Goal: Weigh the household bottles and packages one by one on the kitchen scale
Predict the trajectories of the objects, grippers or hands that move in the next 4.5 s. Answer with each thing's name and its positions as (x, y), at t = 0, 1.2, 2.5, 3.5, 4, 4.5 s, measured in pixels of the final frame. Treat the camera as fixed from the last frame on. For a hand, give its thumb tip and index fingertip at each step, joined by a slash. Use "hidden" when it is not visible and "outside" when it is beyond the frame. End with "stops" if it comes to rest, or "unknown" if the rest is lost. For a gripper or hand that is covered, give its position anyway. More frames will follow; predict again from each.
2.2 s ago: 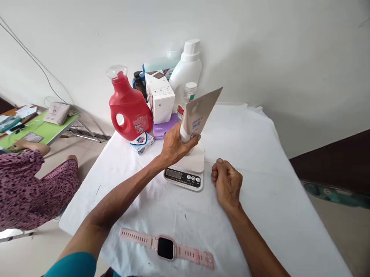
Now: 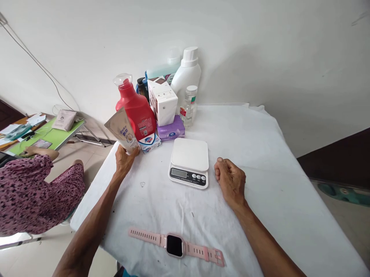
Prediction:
white and blue soap box: (150, 142) (150, 142) (155, 135) (193, 155) stops
left hand: (138, 148)/(131, 146) (166, 157)/(163, 164) (166, 159)/(166, 165) (163, 153)/(164, 161) stops
right hand: (218, 157)/(217, 172) (168, 137)/(173, 131) (155, 145)/(153, 132) (201, 140)/(208, 136) (221, 147)/(218, 154) (218, 149)/(218, 154)

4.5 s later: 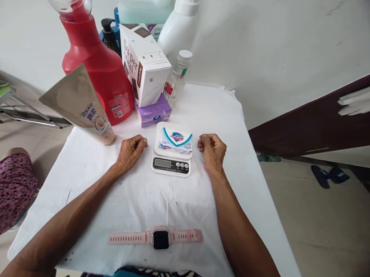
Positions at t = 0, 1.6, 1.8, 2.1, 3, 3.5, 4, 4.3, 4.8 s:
white and blue soap box: (176, 141) (213, 97) (216, 92) (215, 92) (216, 95) stops
white Super Meal carton: (145, 65) (145, 65) (145, 65) (145, 65) (143, 69) (170, 76) (192, 126) (190, 127) (189, 130)
right hand: (202, 135)/(200, 140) (211, 99)/(218, 90) (212, 96)/(219, 88) (209, 91)/(218, 85) (137, 66)/(157, 53) (174, 72)/(205, 57) (207, 129)/(220, 107) (203, 137)/(215, 112) (220, 152)/(228, 107)

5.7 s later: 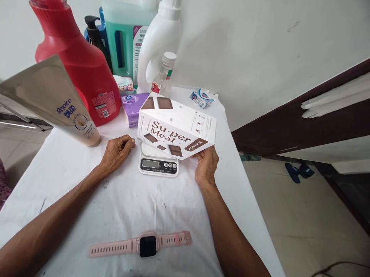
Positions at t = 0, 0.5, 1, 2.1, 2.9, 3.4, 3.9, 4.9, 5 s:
white Super Meal carton: (176, 127) (176, 127) (177, 128) (285, 148) (260, 108) (236, 87) (228, 86) (224, 91) (224, 91)
right hand: (212, 141)/(197, 145) (216, 143)/(196, 144) (191, 153)/(205, 124) (332, 161)/(312, 124) (261, 106)/(275, 117) (231, 88)/(247, 93) (210, 101)/(234, 97) (125, 117)/(143, 98) (127, 113)/(146, 93)

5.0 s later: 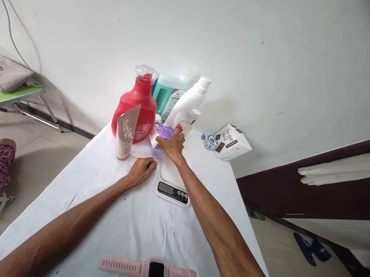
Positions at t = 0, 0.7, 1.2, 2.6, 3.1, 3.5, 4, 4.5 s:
purple tissue pack: (164, 135) (183, 158) (183, 161) stops
right hand: (157, 139)/(174, 128) (176, 163)/(198, 150) (171, 166)/(201, 155) (209, 180)/(203, 183) (207, 180)/(202, 183) (206, 181)/(201, 183) (205, 180)/(201, 183) (195, 180)/(206, 138)

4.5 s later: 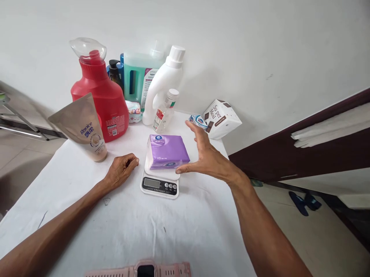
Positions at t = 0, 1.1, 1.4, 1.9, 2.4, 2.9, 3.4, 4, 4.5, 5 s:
purple tissue pack: (168, 152) (193, 132) (187, 122) (188, 116) (189, 113) stops
small clear bottle with white cap: (165, 112) (165, 112) (165, 112) (165, 112) (165, 112) (165, 112) (164, 114) (182, 135) (174, 143) (181, 141)
right hand: (175, 172)/(183, 123) (190, 137)/(206, 129) (182, 126)/(197, 121) (179, 126)/(179, 127) (179, 128)/(182, 122) (163, 105)/(174, 104) (160, 100)/(165, 99) (179, 115)/(182, 118) (170, 128)/(175, 127) (210, 157)/(193, 157)

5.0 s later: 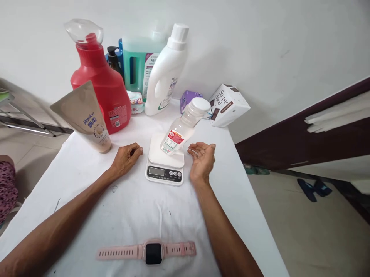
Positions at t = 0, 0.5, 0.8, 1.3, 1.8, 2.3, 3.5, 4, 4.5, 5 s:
small clear bottle with white cap: (184, 128) (184, 128) (184, 128) (184, 128) (184, 128) (185, 125) (207, 104) (201, 94) (201, 94) hidden
white laundry detergent bottle: (165, 72) (165, 72) (165, 72) (165, 72) (165, 72) (165, 72) (165, 72) (163, 74) (170, 89) (193, 82)
left hand: (142, 149)/(139, 157) (143, 149)/(140, 157) (143, 149)/(141, 157) (144, 146)/(142, 155) (150, 130)/(148, 141) stops
right hand: (216, 142)/(198, 144) (208, 143)/(191, 147) (208, 143)/(190, 147) (205, 142)/(189, 148) (198, 146)/(195, 143) (167, 137)/(183, 128) (198, 107)/(221, 99) (141, 82)/(150, 83) (168, 84)/(175, 96) (196, 75)/(203, 90)

